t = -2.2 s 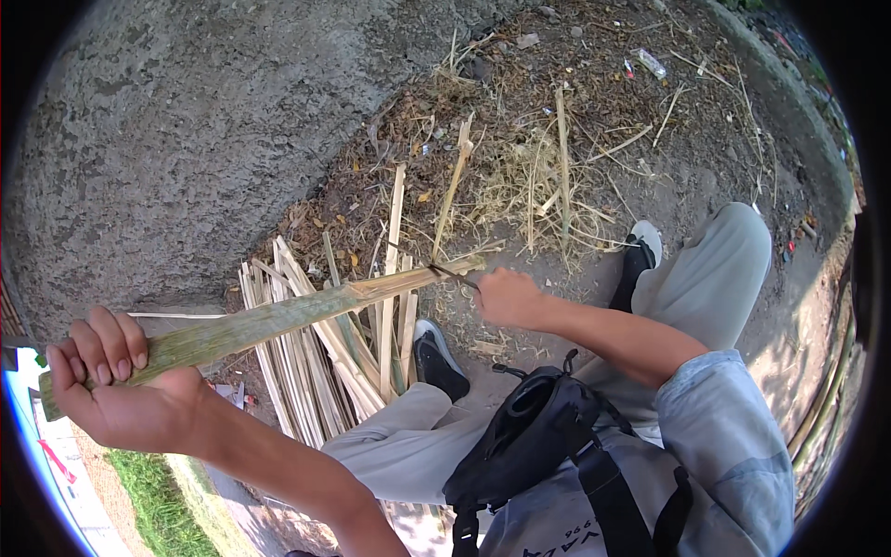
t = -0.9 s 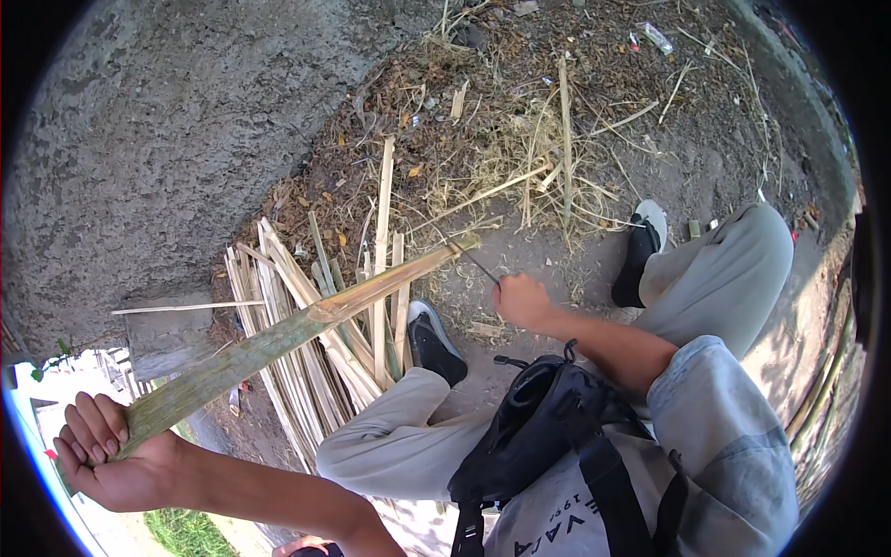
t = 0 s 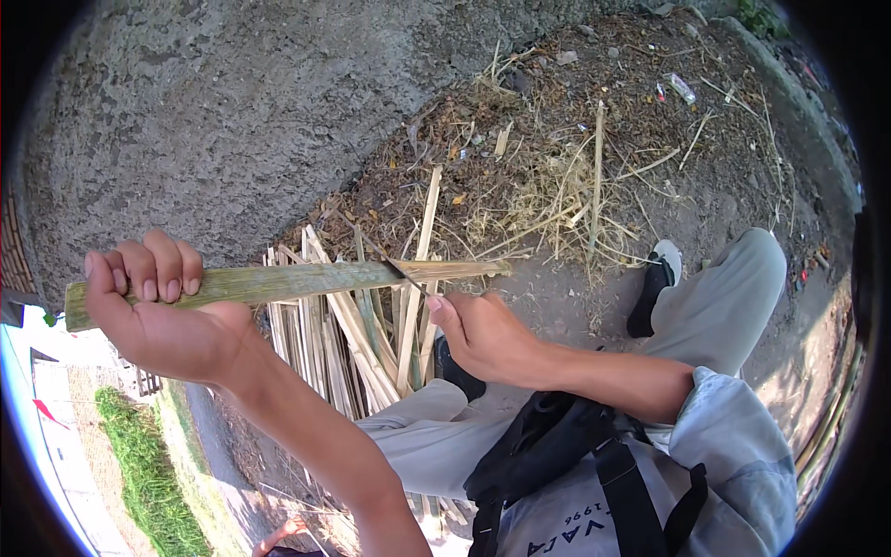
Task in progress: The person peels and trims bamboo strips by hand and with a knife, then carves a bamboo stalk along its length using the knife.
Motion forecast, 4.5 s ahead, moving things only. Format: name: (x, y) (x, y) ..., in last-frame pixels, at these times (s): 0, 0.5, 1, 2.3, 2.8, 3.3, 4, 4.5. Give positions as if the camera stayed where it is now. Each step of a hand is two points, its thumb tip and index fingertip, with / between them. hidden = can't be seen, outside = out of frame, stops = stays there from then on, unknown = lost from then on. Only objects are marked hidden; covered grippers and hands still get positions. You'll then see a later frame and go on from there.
wide split bamboo strip: (313, 280) (321, 288) (330, 310) (340, 291) (332, 296) (306, 303) (307, 354) (315, 323)
long dark knife: (401, 272) (403, 283) (420, 283) (484, 274) (500, 282) (540, 258) (554, 242) (561, 239)
left hand: (89, 251)/(123, 287) (94, 278)/(124, 311) (97, 336)/(130, 368) (97, 292)/(123, 324) (105, 308)/(124, 328) (93, 301)/(111, 300) (78, 387)/(92, 399) (126, 322)/(134, 346)
right hand: (436, 299)/(450, 321) (443, 304)/(469, 336) (436, 297)/(463, 328) (501, 293)/(518, 314) (519, 305)/(534, 320) (533, 270)/(548, 278) (559, 272)/(573, 287) (561, 268)/(572, 282)

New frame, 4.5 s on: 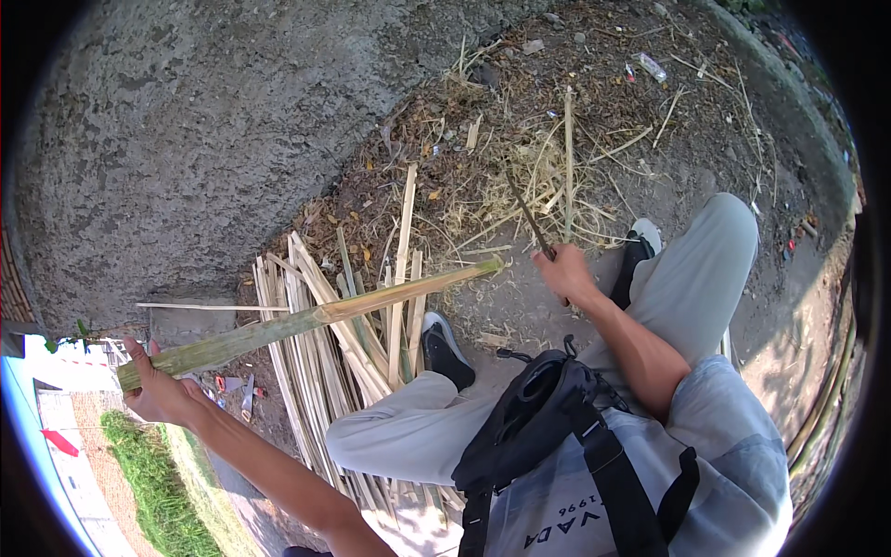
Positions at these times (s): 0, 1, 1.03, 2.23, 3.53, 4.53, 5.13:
wide split bamboo strip: (299, 322) (289, 310) (286, 308) (293, 341) (300, 327) (264, 329) (265, 326)
long dark knife: (533, 224) (518, 255) (519, 254) (510, 255) (452, 275) (355, 276) (353, 297)
left hand: (126, 335)/(134, 357) (177, 339)/(177, 327) (178, 337)/(178, 325) (197, 384)/(185, 361) (189, 347)/(197, 327) (181, 339)/(210, 334) (178, 334)/(205, 328)
right hand: (535, 252)/(548, 265) (530, 282)/(544, 288) (530, 282)/(544, 288) (523, 285)/(535, 287) (484, 294)/(501, 301) (405, 288)/(430, 291) (387, 316)/(408, 312)

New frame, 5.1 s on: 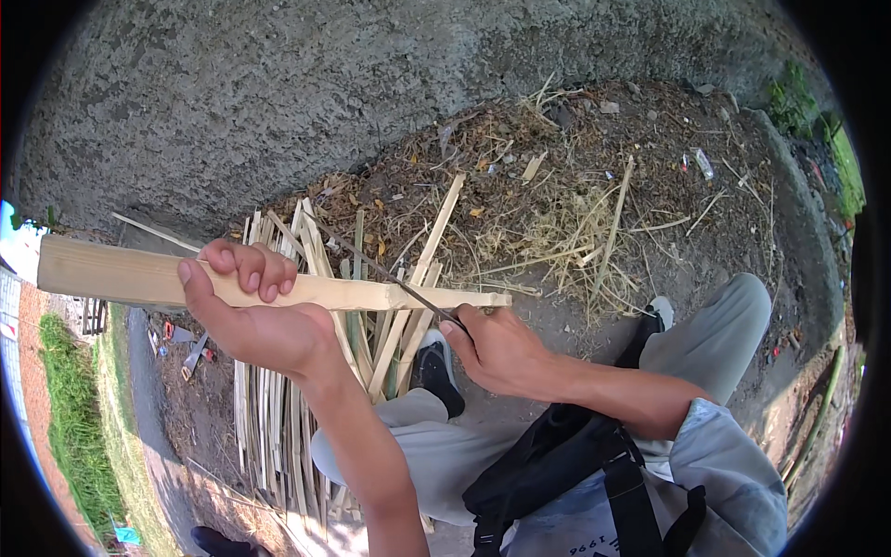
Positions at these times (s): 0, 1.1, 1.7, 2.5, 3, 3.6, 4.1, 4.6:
wide split bamboo strip: (320, 292) (334, 309) (332, 304) (337, 308) (342, 316) (364, 318) (403, 327) (372, 334)
long dark knife: (408, 290) (388, 297) (389, 288) (456, 302) (441, 313) (451, 318) (462, 307) (464, 311)
left hand: (178, 259)/(223, 264) (170, 287)/(207, 289) (170, 281)/(206, 283) (177, 289)/(212, 288) (167, 305)/(208, 304) (173, 320)/(220, 318) (207, 359)/(259, 355) (192, 320)/(247, 340)
right hand: (449, 324)/(466, 326) (439, 334)/(456, 337) (456, 323)/(471, 329) (477, 315)/(490, 318) (480, 327)/(492, 327) (492, 333)/(493, 338) (496, 318)/(499, 327) (499, 330)/(508, 339)

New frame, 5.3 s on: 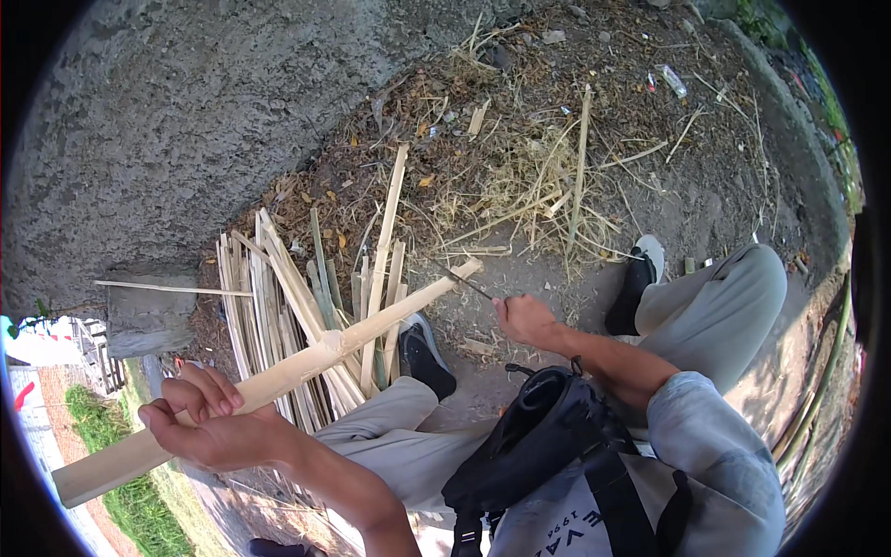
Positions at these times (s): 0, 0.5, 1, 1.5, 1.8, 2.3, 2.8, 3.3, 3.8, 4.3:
long dark knife: (471, 285) (452, 291) (379, 318) (391, 322) (449, 295) (409, 312) (387, 317) (427, 301) (439, 294) (442, 290)
left hand: (136, 405)/(191, 425) (135, 400)/(184, 418) (135, 403)/(184, 423) (135, 401)/(181, 420) (137, 406)/(187, 426) (132, 397)/(183, 420) (135, 399)/(187, 420) (133, 394)/(182, 412) (131, 390)/(179, 404) (134, 388)/(176, 408)
right hand: (490, 301)/(502, 311) (476, 309)/(493, 315) (453, 324)/(468, 327) (466, 324)/(480, 324) (475, 316)/(493, 323) (452, 320)/(469, 326) (451, 332)/(464, 331) (472, 316)/(485, 323) (479, 314)/(491, 318) (478, 310)/(494, 315)

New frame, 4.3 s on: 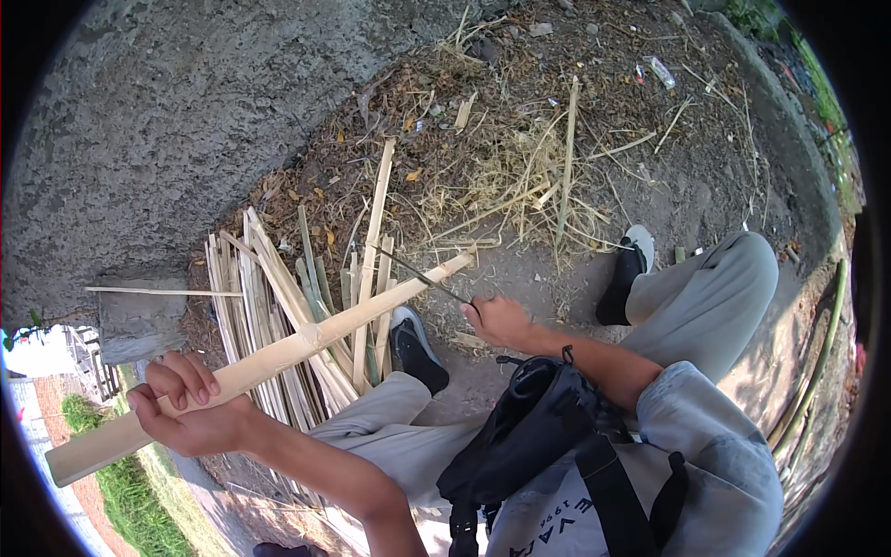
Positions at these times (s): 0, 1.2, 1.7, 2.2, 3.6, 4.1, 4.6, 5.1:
wide split bamboo strip: (271, 359) (269, 375) (268, 381) (267, 376) (262, 387) stops
long dark knife: (434, 284) (482, 288) (484, 288) (479, 284) (494, 285) (502, 291) (498, 278) (477, 226)
left hand: (128, 389)/(171, 408) (134, 401)/(176, 420) (137, 406)/(181, 423) (133, 399)/(179, 420) (138, 401)/(181, 423) (135, 398)/(182, 427) unknown
right hand: (471, 303)/(486, 308) (492, 309)/(506, 313) (498, 302)/(512, 311) (496, 303)/(508, 309) (513, 296)/(528, 299) (520, 305)/(534, 311) (507, 293)/(516, 299) (501, 267)/(506, 282)

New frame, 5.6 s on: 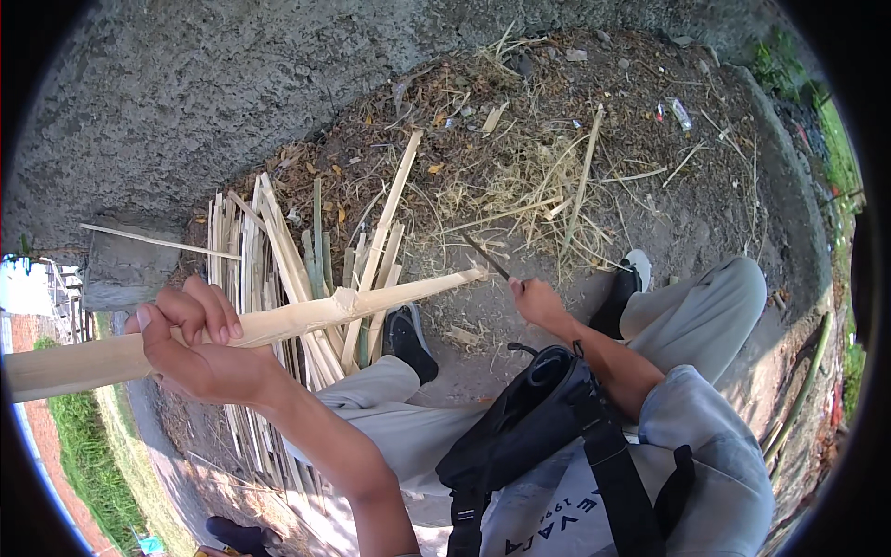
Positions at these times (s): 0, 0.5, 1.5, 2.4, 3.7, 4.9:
wide split bamboo strip: (283, 322) (281, 331) (276, 335) (288, 304) (273, 333) (272, 320)
long dark knife: (493, 263) (504, 289) (496, 263) (501, 261) (508, 274) (514, 278)
left hand: (138, 303)/(176, 338) (140, 315)/(176, 347) (141, 322)/(176, 355) (141, 284)/(175, 326) (133, 319)/(156, 360) (161, 286)/(163, 328)
right hand: (516, 281)/(524, 295) (524, 304)/(536, 312) (519, 295)/(531, 293) (516, 285)/(529, 294) (519, 287)/(532, 297) (532, 294)/(549, 303)

